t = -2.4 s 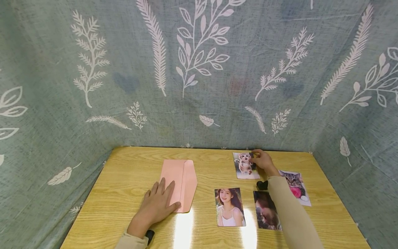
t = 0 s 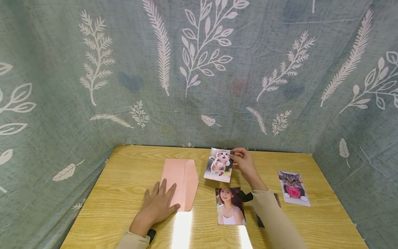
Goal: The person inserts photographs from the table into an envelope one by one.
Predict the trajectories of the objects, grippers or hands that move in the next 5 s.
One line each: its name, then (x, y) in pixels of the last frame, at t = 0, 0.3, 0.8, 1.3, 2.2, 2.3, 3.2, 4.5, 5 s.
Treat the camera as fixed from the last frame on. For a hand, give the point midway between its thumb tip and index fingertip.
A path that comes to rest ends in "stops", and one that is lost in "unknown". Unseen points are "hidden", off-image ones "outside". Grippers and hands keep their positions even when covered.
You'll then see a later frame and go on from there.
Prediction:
photo of a standing kitten: (220, 165) (215, 166) (207, 170) (201, 173) (195, 177) (196, 177) (190, 181) stops
right hand: (227, 153) (222, 154) (213, 157) (206, 160) (200, 163) (200, 163) (191, 167) (185, 168) (186, 168)

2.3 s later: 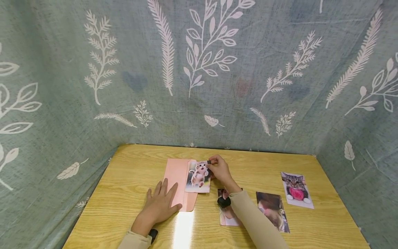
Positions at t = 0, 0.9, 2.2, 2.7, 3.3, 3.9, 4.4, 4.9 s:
photo of a standing kitten: (198, 177) (192, 181) (190, 182) (190, 183) (190, 183) (189, 183) stops
right hand: (203, 163) (194, 167) (188, 168) (188, 168) (192, 173) (190, 174) (188, 174) (185, 174)

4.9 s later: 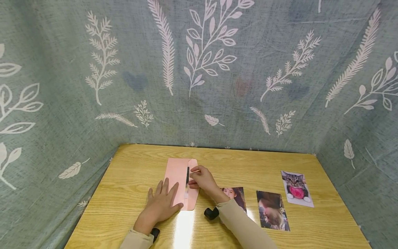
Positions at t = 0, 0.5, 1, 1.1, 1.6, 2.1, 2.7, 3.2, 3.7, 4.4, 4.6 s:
photo of a woman in a white top: (236, 197) (236, 197) (236, 197) (236, 197) (236, 197) (236, 197) (238, 210) (237, 211) (237, 210) (233, 206) (231, 205)
right hand: (186, 173) (185, 174) (191, 172) (195, 172) (222, 175) (238, 184) (237, 191) (239, 192) (242, 190) (241, 185) (240, 184)

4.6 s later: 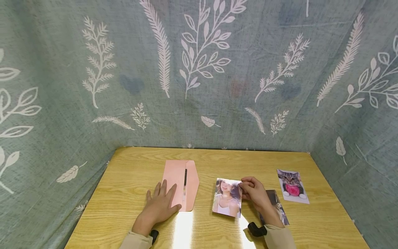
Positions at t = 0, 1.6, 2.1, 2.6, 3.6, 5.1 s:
photo of a woman in a white top: (228, 197) (208, 180) (202, 177) (197, 179) (191, 181) (187, 181)
right hand: (237, 183) (217, 165) (212, 165) (207, 166) (200, 167) (188, 168)

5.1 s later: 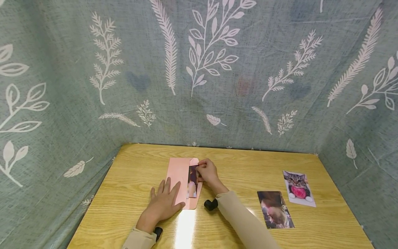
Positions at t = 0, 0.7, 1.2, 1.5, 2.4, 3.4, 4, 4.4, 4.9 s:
right hand: (193, 166) (191, 166) (193, 167) (194, 171) (193, 172) (188, 172) (188, 172) (195, 172) (218, 173)

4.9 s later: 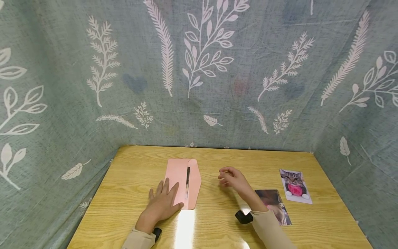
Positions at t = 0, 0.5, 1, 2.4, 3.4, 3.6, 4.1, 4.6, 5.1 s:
dark glossy portrait photo: (274, 206) (274, 206) (274, 206) (273, 207) (271, 206) (268, 206) (263, 201) (255, 197) (246, 192)
right hand: (216, 172) (240, 175) (263, 182) (272, 194) (275, 193) (273, 191) (269, 188) (263, 184) (254, 179)

